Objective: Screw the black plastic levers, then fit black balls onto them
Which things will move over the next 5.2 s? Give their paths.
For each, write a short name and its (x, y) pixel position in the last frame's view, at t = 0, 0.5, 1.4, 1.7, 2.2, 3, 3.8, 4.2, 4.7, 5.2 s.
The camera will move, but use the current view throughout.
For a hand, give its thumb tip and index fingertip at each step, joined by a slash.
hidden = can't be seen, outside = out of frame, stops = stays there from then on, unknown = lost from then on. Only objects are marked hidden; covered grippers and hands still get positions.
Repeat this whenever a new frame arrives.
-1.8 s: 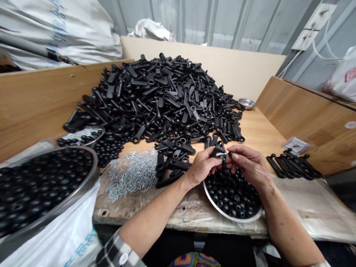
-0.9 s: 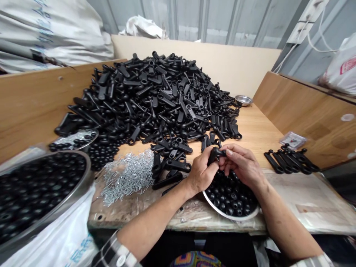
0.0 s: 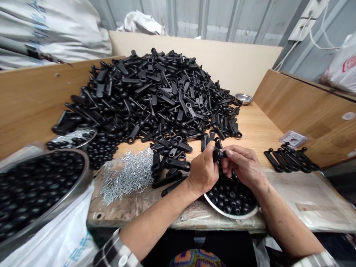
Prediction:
black plastic lever: (217, 154) (220, 158) (211, 148) (259, 130) (269, 164) hidden hidden hidden (309, 160) (309, 160)
left hand: (213, 160)/(214, 144) (216, 157)/(216, 142) (214, 147)/(215, 136) (214, 152)/(211, 141) (192, 153)/(187, 152) (194, 153)/(189, 158) stops
right hand: (226, 152)/(222, 156) (226, 149)/(227, 160) (216, 160)/(211, 148) (255, 144)/(255, 138) (264, 151)/(271, 153) (303, 163)/(311, 164) unknown

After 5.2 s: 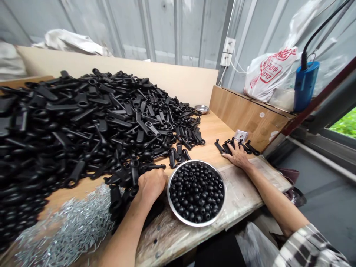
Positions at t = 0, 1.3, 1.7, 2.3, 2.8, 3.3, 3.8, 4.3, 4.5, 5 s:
black plastic lever: hidden hidden hidden (179, 168) (165, 167) (171, 166) stops
black plastic ball: hidden hidden hidden hidden hidden (187, 171) (183, 162) (181, 166) stops
left hand: (165, 173)/(161, 179) (167, 177)/(165, 181) (167, 168)/(166, 171) (177, 176)/(181, 162) (172, 167)/(173, 160) (181, 170)/(180, 175) (179, 169)/(181, 167) (178, 169)/(181, 164) (178, 167)/(180, 165) (176, 169)/(177, 165)
right hand: (223, 154)/(227, 144) (188, 158)/(186, 160) unknown

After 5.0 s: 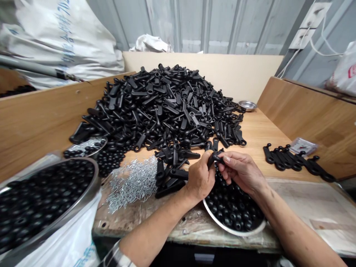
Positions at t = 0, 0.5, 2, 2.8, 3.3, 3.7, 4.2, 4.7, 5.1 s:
black plastic lever: (214, 158) (216, 159) hidden (317, 181) stops
black plastic lever: hidden hidden hidden (205, 151) (199, 151) (196, 154) (202, 156) stops
left hand: (214, 162)/(215, 159) (214, 162)/(210, 149) (198, 177)/(198, 178) (205, 165)/(205, 163) (200, 159)/(200, 151) (204, 154)/(203, 150) (207, 156)/(211, 154) (208, 158)/(209, 159) (208, 158)/(211, 154)
right hand: (223, 158)/(218, 158) (224, 157)/(220, 162) (293, 145)/(297, 144) (225, 194)/(222, 193) (222, 193)/(218, 194) (222, 195)/(216, 197) (223, 194)/(215, 193) (222, 187)/(211, 176) (219, 192)/(213, 190)

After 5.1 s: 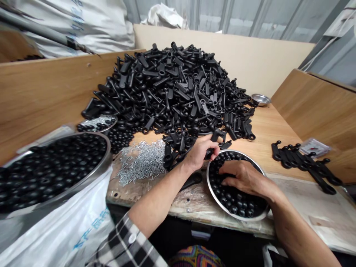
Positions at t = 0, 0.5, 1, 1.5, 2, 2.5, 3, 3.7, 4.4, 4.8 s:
black plastic lever: (212, 145) (212, 145) (220, 148) (217, 148) (223, 150) (226, 150) (228, 150) (229, 151) (227, 144) (234, 151)
black plastic ball: hidden hidden (232, 157) (232, 157) (238, 149) (237, 151) (238, 153) (238, 153) (238, 150) (246, 151)
left hand: (218, 146)/(221, 143) (218, 145)/(221, 142) (234, 155)/(231, 152) (230, 156)/(228, 148) (231, 158)/(230, 157) (227, 155)/(230, 147) (227, 157)/(228, 143) (233, 159)/(231, 149) (221, 159)/(226, 141) (237, 170)/(235, 138)
right hand: (224, 180)/(219, 177) (231, 180)/(226, 177) (231, 161)/(225, 156) (230, 161)/(224, 155) (236, 154)/(235, 146) (237, 155)/(235, 148) (237, 158)/(237, 150) (239, 156)/(234, 151) (226, 161)/(220, 152) (235, 159)/(232, 154)

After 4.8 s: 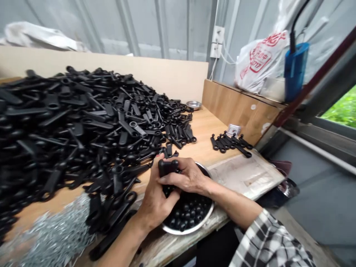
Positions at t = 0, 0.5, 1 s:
black plastic lever: (166, 168) (237, 153) (239, 152)
left hand: (178, 184)/(162, 155) (168, 174)/(145, 151) (164, 171)/(154, 155)
right hand: (160, 180)/(159, 175) (236, 155)/(240, 157) (236, 155)/(240, 152)

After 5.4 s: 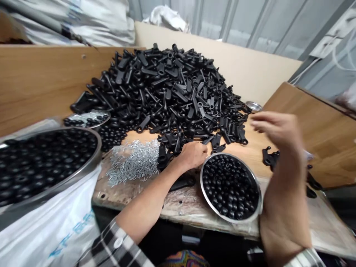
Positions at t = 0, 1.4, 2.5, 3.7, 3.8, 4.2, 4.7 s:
black plastic lever: hidden (216, 146) (206, 143) (207, 144) (207, 144) (209, 146) (211, 147)
left hand: (204, 153)/(204, 157) (215, 140)/(220, 149) (215, 147)/(217, 148) (213, 142)/(216, 148) (212, 140)/(216, 148) (219, 150)/(220, 146) (223, 150)/(225, 146)
right hand: (244, 128)/(242, 129) (229, 135)/(226, 139) (224, 178)/(222, 179) (242, 171)/(235, 168) (244, 171)/(238, 169) (235, 173)/(229, 171) (228, 154)/(223, 146)

